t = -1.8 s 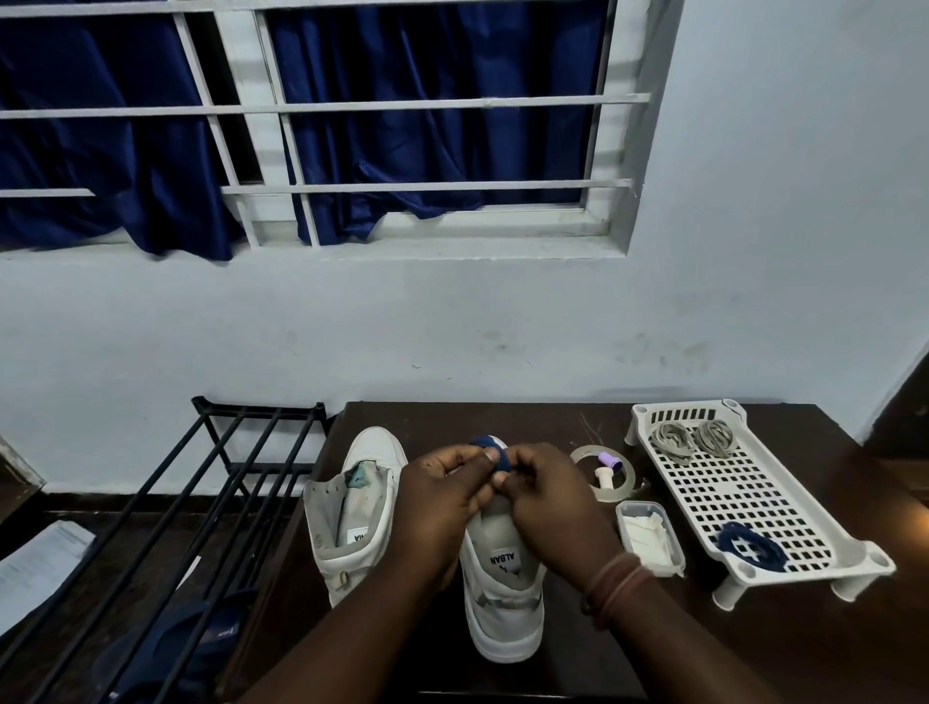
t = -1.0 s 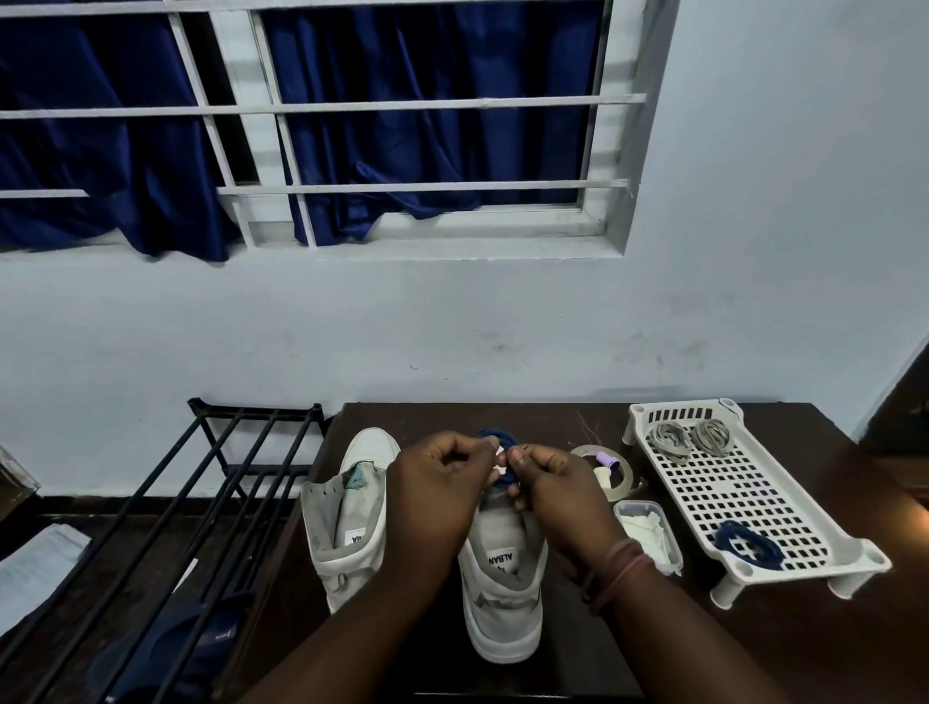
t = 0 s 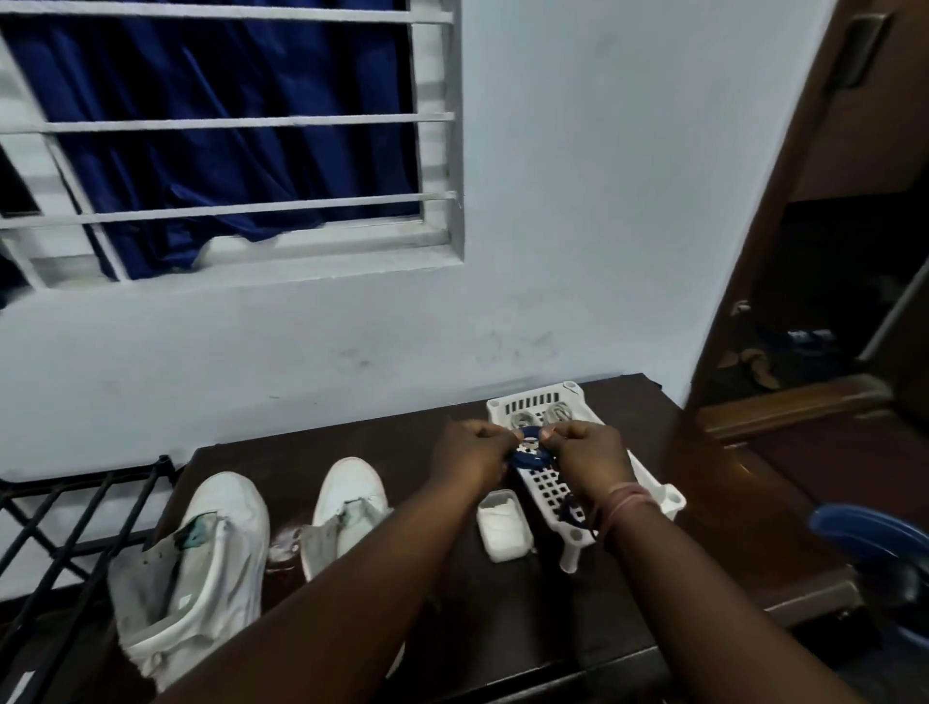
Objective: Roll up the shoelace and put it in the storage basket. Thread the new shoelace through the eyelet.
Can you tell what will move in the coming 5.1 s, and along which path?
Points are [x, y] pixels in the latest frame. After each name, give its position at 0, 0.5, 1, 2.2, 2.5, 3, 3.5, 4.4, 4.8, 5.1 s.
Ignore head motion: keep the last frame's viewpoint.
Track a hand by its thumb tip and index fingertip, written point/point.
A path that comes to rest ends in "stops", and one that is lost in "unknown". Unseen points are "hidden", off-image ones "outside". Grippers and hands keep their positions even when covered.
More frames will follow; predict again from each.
navy blue shoelace: [531, 450] [622, 492] [617, 496] [629, 500] stops
light grey shoelace: [524, 421] [524, 421] [524, 421] [526, 421] [516, 412] [448, 424] [346, 462] [326, 493] [291, 473] [300, 479]
left hand: [522, 435]/[517, 444] [611, 476]/[597, 485] [586, 468]/[585, 479] [508, 423]/[519, 429] [508, 402]/[506, 422] [431, 419]/[442, 419] [300, 476]/[298, 464] [320, 493]/[326, 464] [271, 463]/[276, 445] [268, 464]/[272, 447]
right hand: [540, 436]/[538, 440] [628, 475]/[641, 477] [641, 481]/[645, 472] [526, 421]/[543, 423] [522, 414]/[537, 425] [458, 434]/[457, 447] [382, 461]/[380, 455] [326, 477]/[328, 457] [345, 478]/[340, 444] [319, 517]/[332, 497]

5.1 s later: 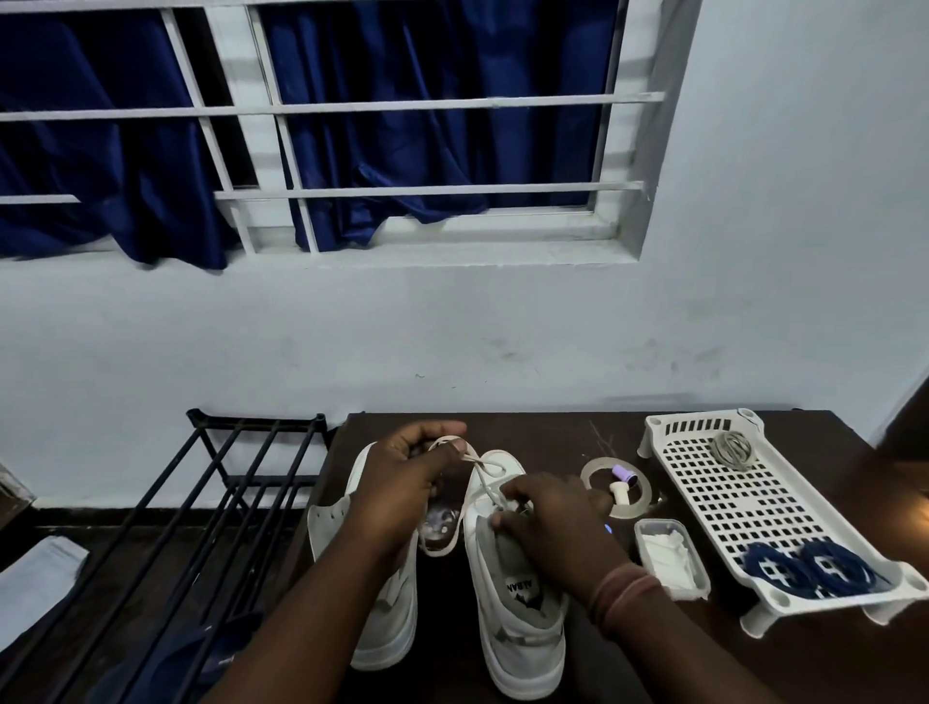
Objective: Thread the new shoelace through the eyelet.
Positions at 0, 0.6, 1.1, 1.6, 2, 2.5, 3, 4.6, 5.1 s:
light grey shoelace: [476, 467] [487, 475] [507, 475] [459, 525] [519, 501] [516, 501] [472, 444] [447, 512] [443, 506]
white sneaker: [514, 578] [514, 578] [514, 578] [514, 578] [514, 578] [514, 578] [514, 578] [563, 585] [565, 588]
left hand: [459, 450]/[462, 432] [451, 457]/[434, 424] [510, 480]/[508, 482] [405, 423]/[410, 425] [496, 510]/[493, 513] [484, 517]/[498, 515] [482, 498]/[494, 490] [524, 526]/[528, 528] [552, 526]/[513, 545]
right hand: [492, 510]/[500, 492] [532, 458]/[529, 449] [518, 471]/[511, 457] [552, 528]/[534, 520] [552, 520]/[549, 509] [549, 497]/[551, 508] [502, 424]/[495, 404] unknown

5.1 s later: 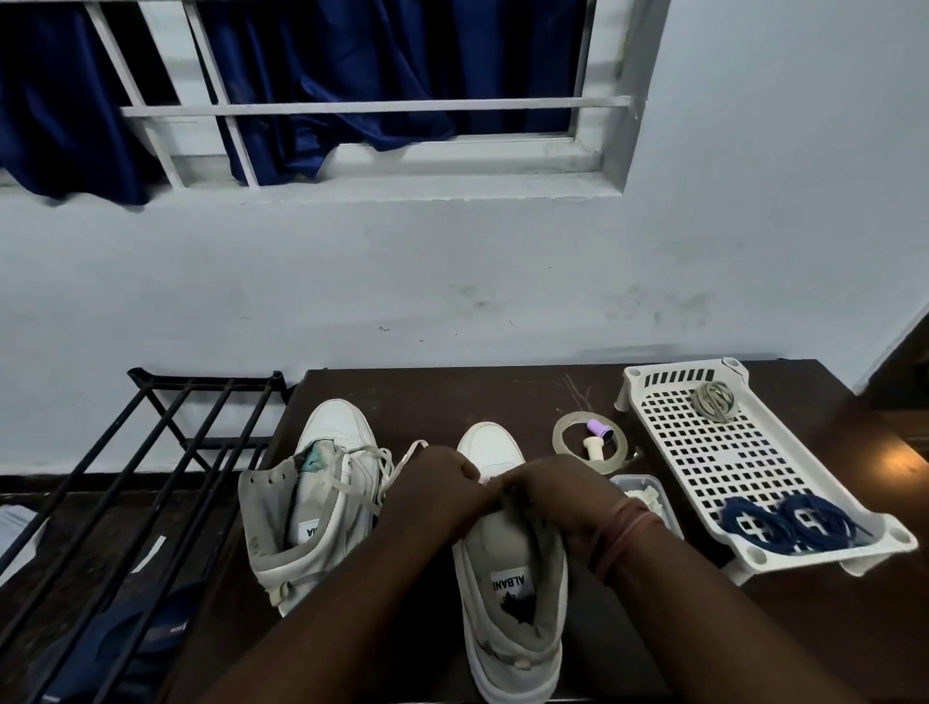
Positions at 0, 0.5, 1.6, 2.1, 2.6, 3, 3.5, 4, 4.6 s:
light grey shoelace: [396, 467] [401, 471] [498, 465] [478, 483] [513, 467] [483, 475] [504, 477] [497, 459] [492, 474]
left hand: [514, 487]/[473, 507] [480, 488]/[476, 499] [469, 486]/[467, 491] [481, 486]/[464, 494] [476, 492]/[463, 497] [478, 491]/[463, 495] [476, 485]/[456, 496] [481, 489]/[458, 512] [464, 444]/[462, 510]
right hand: [498, 493]/[493, 494] [508, 485]/[499, 493] [557, 428]/[568, 416] [488, 484]/[494, 474] [555, 371]/[570, 396] [494, 471]/[493, 478] [516, 435]/[533, 430] [495, 466]/[500, 468] [529, 471]/[535, 476]

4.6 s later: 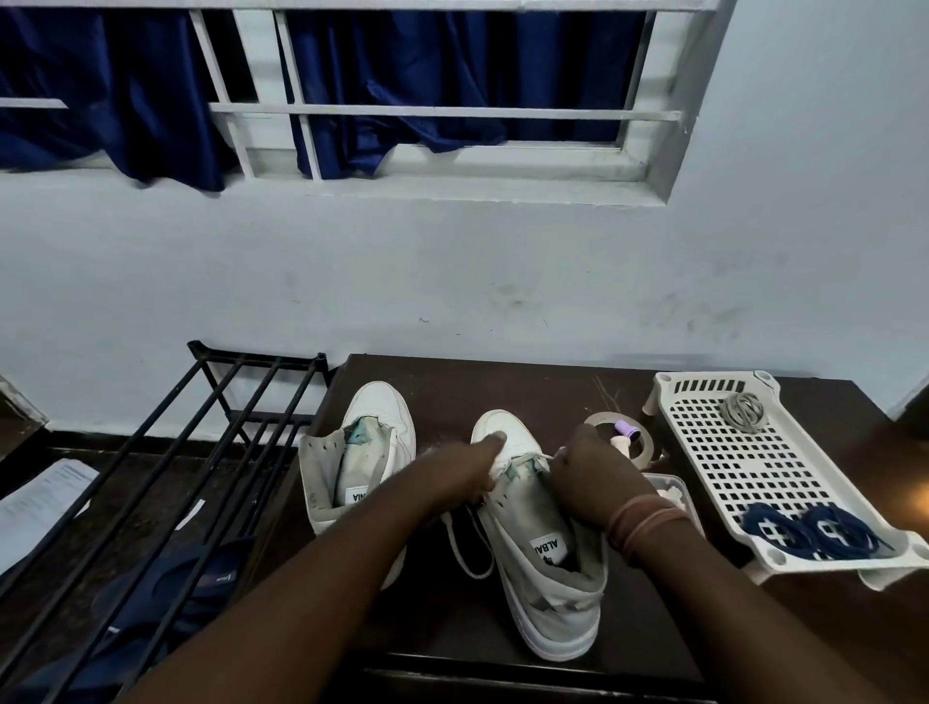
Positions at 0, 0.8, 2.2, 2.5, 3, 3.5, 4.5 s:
light grey shoelace: [525, 459] [546, 405] [528, 431] [518, 429] [522, 423] [485, 531] [442, 459]
left hand: [503, 428]/[497, 489] [474, 336]/[487, 319] [506, 417]/[524, 414] [461, 408]/[478, 413] [545, 436]/[542, 414] [523, 423]/[523, 444] [531, 455]/[530, 457]
right hand: [560, 459]/[565, 465] [578, 360]/[567, 329] [557, 432]/[531, 399] [565, 415]/[550, 392] [544, 407]/[527, 386] [528, 464]/[541, 439] [557, 458]/[550, 471]

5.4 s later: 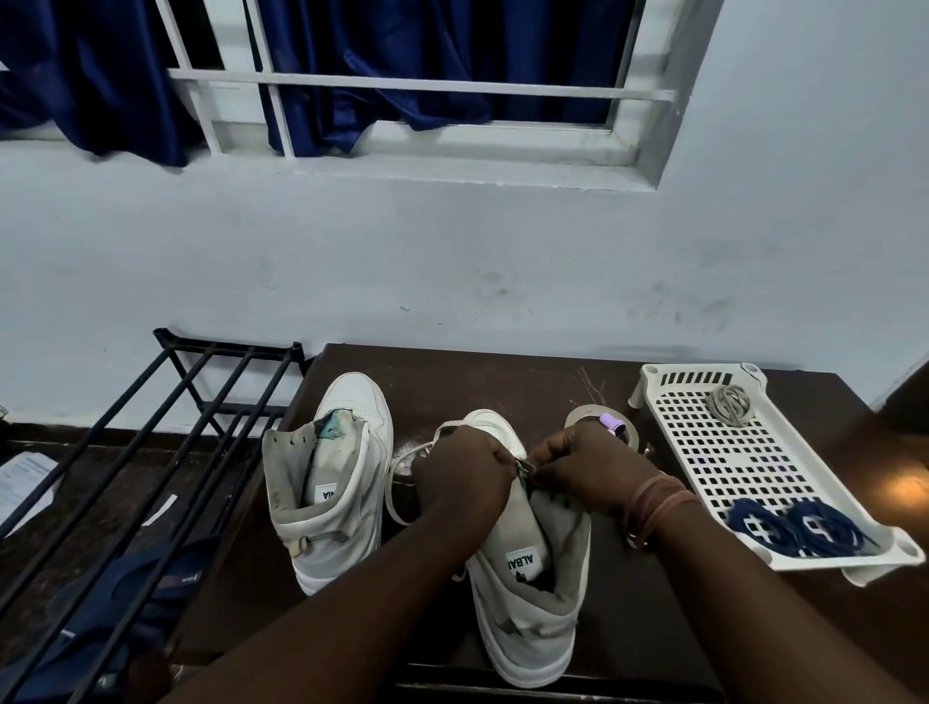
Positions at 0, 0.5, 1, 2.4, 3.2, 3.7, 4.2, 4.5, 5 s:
light grey shoelace: [411, 457] [439, 433] [441, 431] [509, 449] [521, 460] [513, 453] [524, 456] [476, 424] [516, 329]
white sneaker: [521, 552] [520, 550] [518, 550] [517, 547] [519, 549] [524, 558] [532, 592] stops
left hand: [504, 458]/[503, 461] [502, 458]/[498, 468] [511, 475]/[513, 463] [488, 462]/[480, 424] [487, 466]/[466, 480] [477, 444]/[466, 469] [471, 408]/[462, 450] [457, 351]/[465, 367] [467, 154]/[520, 155]
right hand: [540, 474]/[530, 479] [532, 459]/[531, 477] [546, 462]/[535, 466] [548, 457]/[559, 464] [541, 454]/[554, 470] [538, 439]/[548, 456] [538, 455]/[553, 474] [569, 401]/[568, 403] [609, 79]/[599, 63]

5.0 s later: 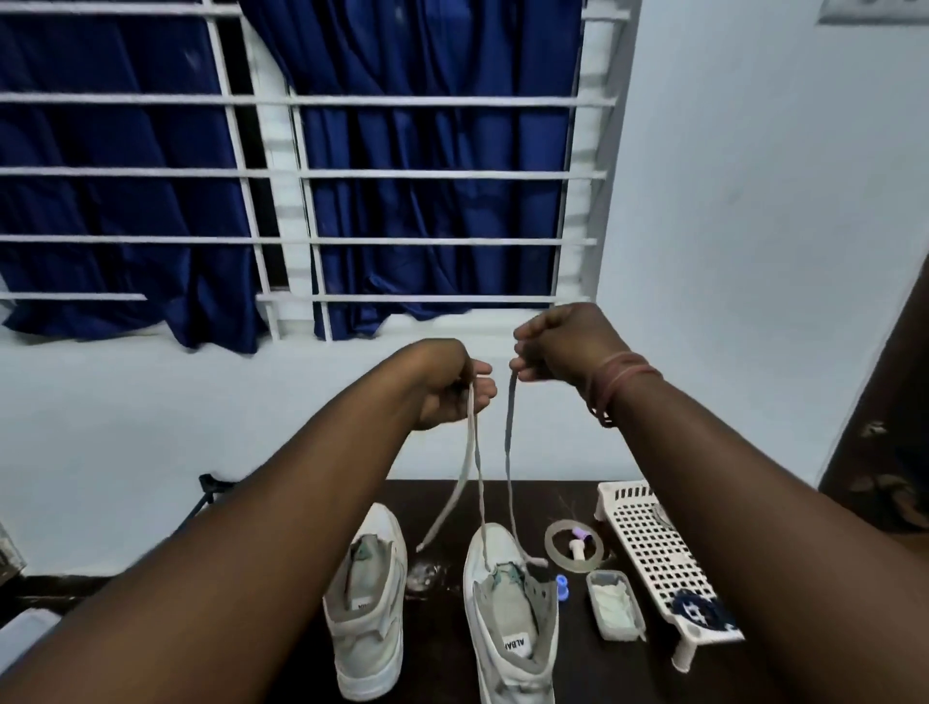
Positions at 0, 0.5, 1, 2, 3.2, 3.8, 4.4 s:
light grey shoelace: [493, 472] [504, 409] [502, 347] [515, 316] [491, 532] [489, 541] [496, 549]
white sneaker: [511, 624] [511, 624] [511, 624] [511, 624] [511, 624] [484, 599] [512, 596]
left hand: [461, 380]/[489, 377] [460, 268]/[482, 256] [475, 157]/[491, 175] [513, 133]/[510, 131] [466, 536]/[471, 544] [491, 567]/[480, 590] [514, 600]/[501, 582]
right hand: [526, 351]/[521, 345] [540, 195]/[527, 182] [514, 165]/[526, 155] [531, 132]/[543, 117] [527, 538]/[517, 538] [503, 570]/[513, 574] [524, 570]/[519, 566]

